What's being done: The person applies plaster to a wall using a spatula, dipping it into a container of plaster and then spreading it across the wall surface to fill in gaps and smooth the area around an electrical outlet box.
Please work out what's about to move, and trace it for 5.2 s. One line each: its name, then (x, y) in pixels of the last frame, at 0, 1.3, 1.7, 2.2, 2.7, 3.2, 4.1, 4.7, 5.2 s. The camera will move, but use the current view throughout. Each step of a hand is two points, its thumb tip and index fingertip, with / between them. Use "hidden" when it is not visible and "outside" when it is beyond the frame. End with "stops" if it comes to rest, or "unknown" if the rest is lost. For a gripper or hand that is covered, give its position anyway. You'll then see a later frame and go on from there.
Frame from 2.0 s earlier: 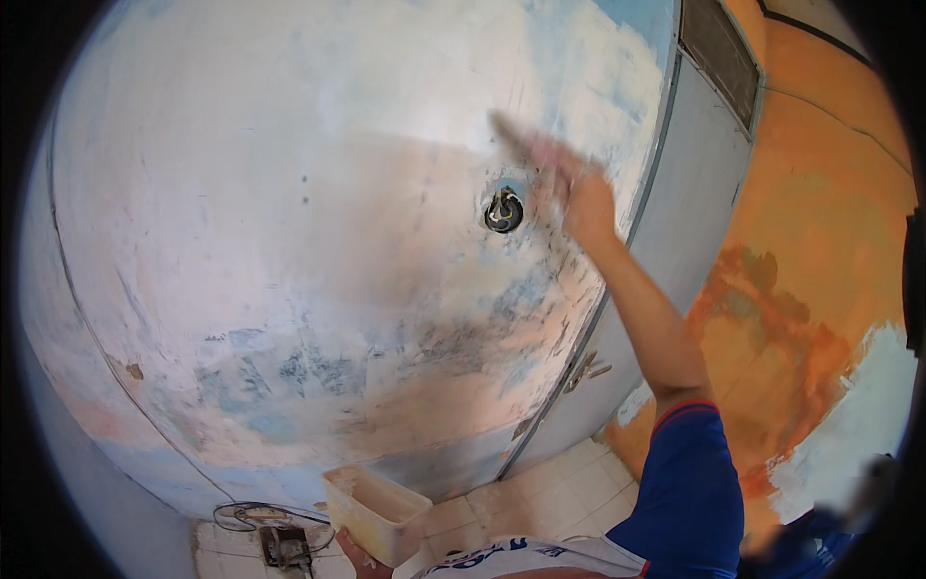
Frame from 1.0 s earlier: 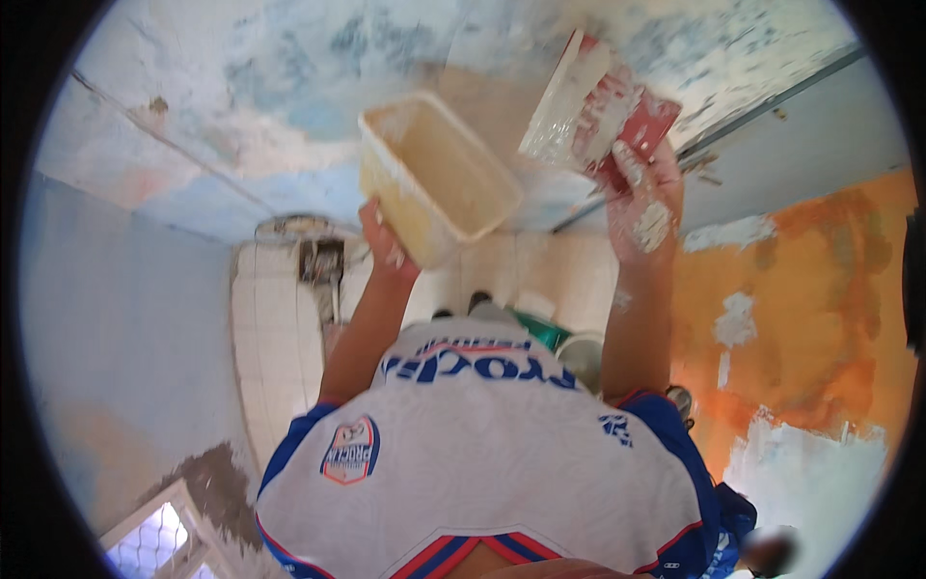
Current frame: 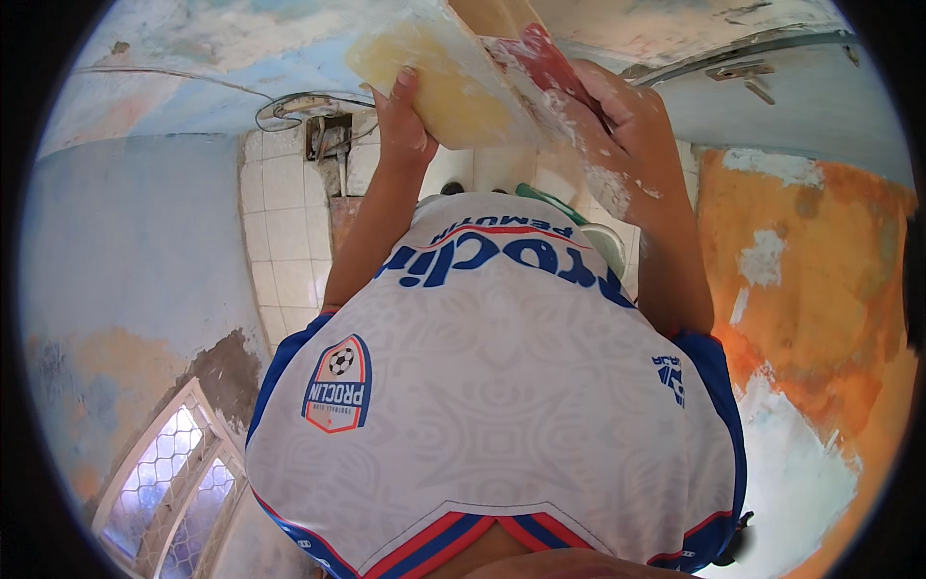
red plastic spatula: (547, 75) (463, 105) (265, 191) (249, 182) (234, 182) (262, 186) (259, 167) (341, 102) outside
yellowish plastic plaster tub: (449, 75) (341, 144) (238, 161) (232, 154) (226, 177) (240, 183) (254, 169) (264, 158) (256, 131)
left hand: (396, 68)/(412, 45) (269, 170)/(302, 113) (194, 203)/(211, 145) (195, 178)/(215, 145) (193, 188)/(202, 157) (206, 196)/(224, 168) (223, 175)/(233, 148) (225, 173)/(248, 147) (219, 157)/(244, 122)
right hand: (561, 102)/(549, 65) (526, 125)/(514, 53) (275, 174)/(252, 133) (244, 158)/(241, 130) (227, 157)/(225, 129) (260, 160)/(263, 137) (260, 141)/(263, 111) (347, 124)/(361, 75) outside

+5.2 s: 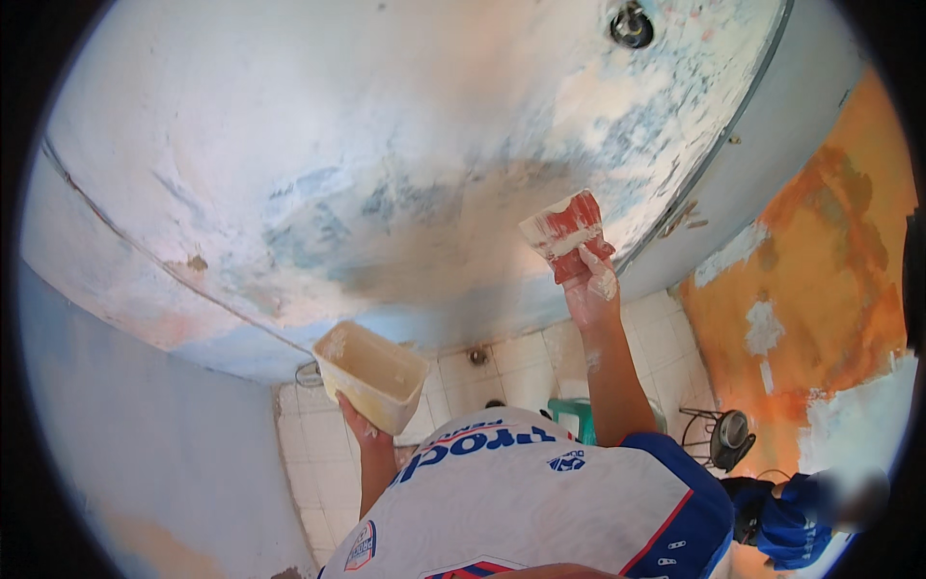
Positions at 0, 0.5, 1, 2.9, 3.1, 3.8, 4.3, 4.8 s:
red plastic spatula: (569, 234) (673, 138) (700, 20) (655, 134) (733, 55) (717, 7) (730, 14) (729, 16)
yellowish plastic plaster tub: (372, 376) (390, 341) (392, 332) (423, 339) (427, 337) (438, 340) (438, 344) (435, 361)
left hand: (339, 394)/(357, 368) (362, 363)/(379, 329) (362, 352)/(381, 322) (394, 354)/(413, 330) (396, 351)/(416, 327) (406, 350)/(428, 327) (405, 358)/(426, 335) (398, 375)/(418, 350)
right hand: (584, 248)/(586, 220) (682, 158)/(689, 137) (685, 55)/(700, 23) (656, 158)/(658, 128) (722, 76)/(735, 51) (705, 48)/(707, 15) (721, 56)/(721, 22) (723, 51)/(728, 21)

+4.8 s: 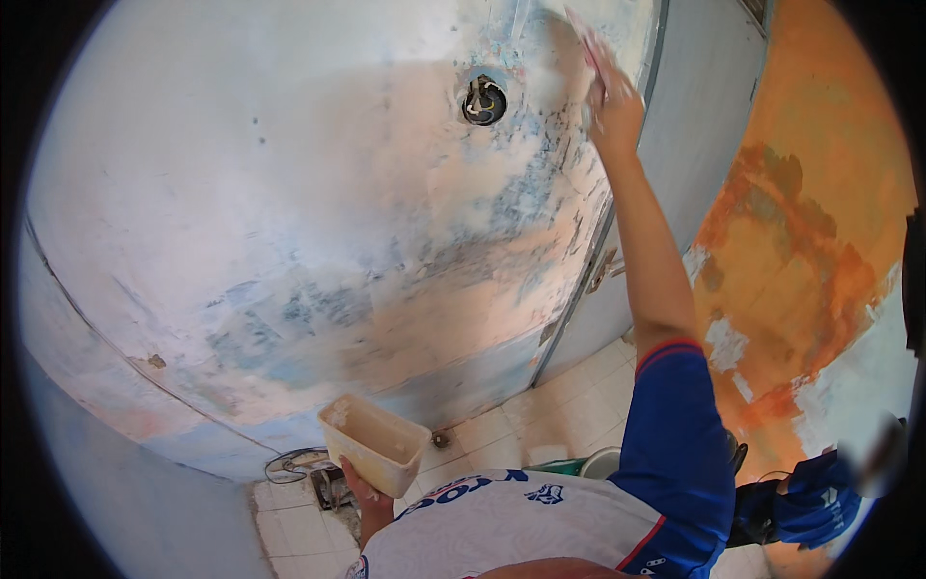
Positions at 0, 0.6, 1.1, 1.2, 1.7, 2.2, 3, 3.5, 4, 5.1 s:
red plastic spatula: (587, 46) (589, 126) (552, 183) (586, 137) (537, 190) (530, 140) (567, 159) (521, 221) outside outside
yellowish plastic plaster tub: (375, 444) (375, 495) (371, 469) (382, 452) (418, 420) (425, 412) (418, 422) (409, 429) (411, 416) (414, 406)
left hand: (342, 459)/(358, 436) (346, 513)/(364, 489) (344, 491)/(359, 463) (352, 472)/(366, 447) (389, 441)/(400, 416) (395, 431)/(406, 406) (384, 438)/(399, 415) (378, 446)/(391, 423) (377, 434)/(395, 410) (382, 423)/(398, 402)
right hand: (589, 87)/(586, 52) (592, 144)/(586, 109) (555, 204)/(543, 173) (582, 169)/(574, 129) (551, 203)/(534, 189) (539, 156)/(524, 142) (574, 172)/(560, 149) (538, 229)/(519, 212) outside outside

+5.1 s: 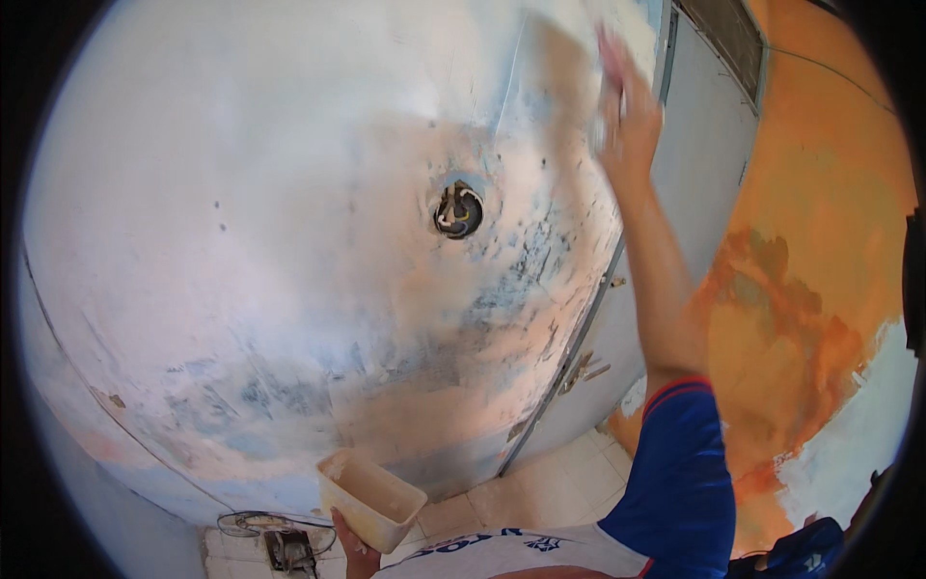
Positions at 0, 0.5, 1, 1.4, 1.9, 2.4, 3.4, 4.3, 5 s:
red plastic spatula: (609, 61) (499, 198) (584, 74) (534, 216) (644, 39) (533, 254) (596, 252) (568, 122) (526, 151)
yellowish plastic plaster tub: (370, 499) (373, 501) (375, 503) (365, 505) (369, 500) (359, 492) (398, 481) (376, 517) (355, 522)
right hand: (607, 88)/(608, 48) (523, 239)/(503, 200) (600, 111)/(588, 73) (531, 250)/(520, 220) (637, 77)/(642, 47) (541, 283)/(534, 252) (589, 259)/(584, 230) (569, 133)/(556, 98) (540, 170)/(520, 131)

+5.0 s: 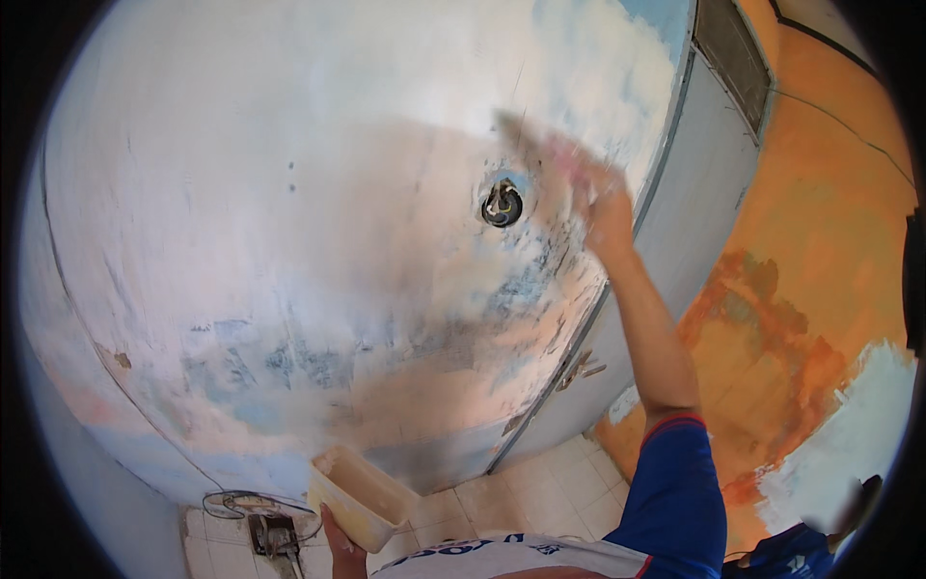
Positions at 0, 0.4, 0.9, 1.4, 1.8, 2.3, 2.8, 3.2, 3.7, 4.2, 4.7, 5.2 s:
red plastic spatula: (567, 159) outside (584, 147) (535, 264) (582, 155) (596, 227) (605, 11) (566, 202) (596, 87) (583, 198) (522, 306) (509, 303)
yellowish plastic plaster tub: (362, 498) (360, 500) (348, 504) (345, 509) (358, 509) (360, 497) (388, 473) (397, 466) (402, 465) (427, 470) (408, 491) (398, 488)
left hand: (320, 506)/(338, 488) (320, 509)/(338, 490) (308, 511)/(327, 493) (310, 516)/(327, 498) (320, 513)/(341, 498) (326, 504)/(345, 487) (349, 485)/(366, 466) (363, 479)/(381, 459) (374, 480)/(388, 459) (392, 481)/(406, 463) (376, 508)/(388, 487) (366, 504)/(378, 484)
right hand: (576, 176)/(564, 143) (588, 9)/outside (583, 164)/(580, 133) (547, 292)/(538, 262) (587, 178)/(584, 146) (597, 249)/(599, 221) (614, 30)/(610, 5) (574, 222)/(568, 185) (605, 130)/(608, 95) (593, 226)/(597, 201) (544, 313)/(529, 301) (521, 317)/(514, 302)

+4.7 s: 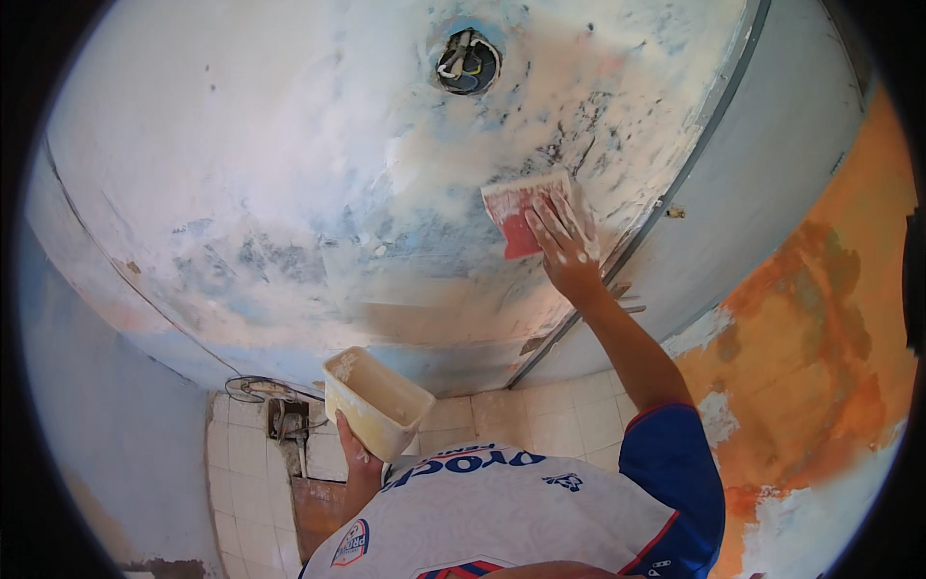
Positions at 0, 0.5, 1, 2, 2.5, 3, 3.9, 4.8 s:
red plastic spatula: (525, 211) (511, 205) (639, 126) (312, 348) (209, 366) (237, 380) (285, 426) (268, 433)
yellowish plastic plaster tub: (376, 402) (365, 398) (320, 393) (264, 364) (224, 377) (248, 386) (300, 418) (293, 419)
left hand: (337, 414)/(358, 394) (327, 409)/(347, 389) (281, 398)/(304, 383) (219, 359)/(247, 340) (181, 382)/(202, 358) (197, 393)/(221, 368) (245, 414)/(269, 384) (238, 433)/(260, 398)
right hand: (555, 226)/(534, 205) (528, 226)/(515, 204) (626, 161)/(637, 130) (322, 371)/(335, 342) (232, 386)/(210, 361) (252, 395)/(243, 386) (311, 439)/(290, 421) (297, 457)/(269, 431)

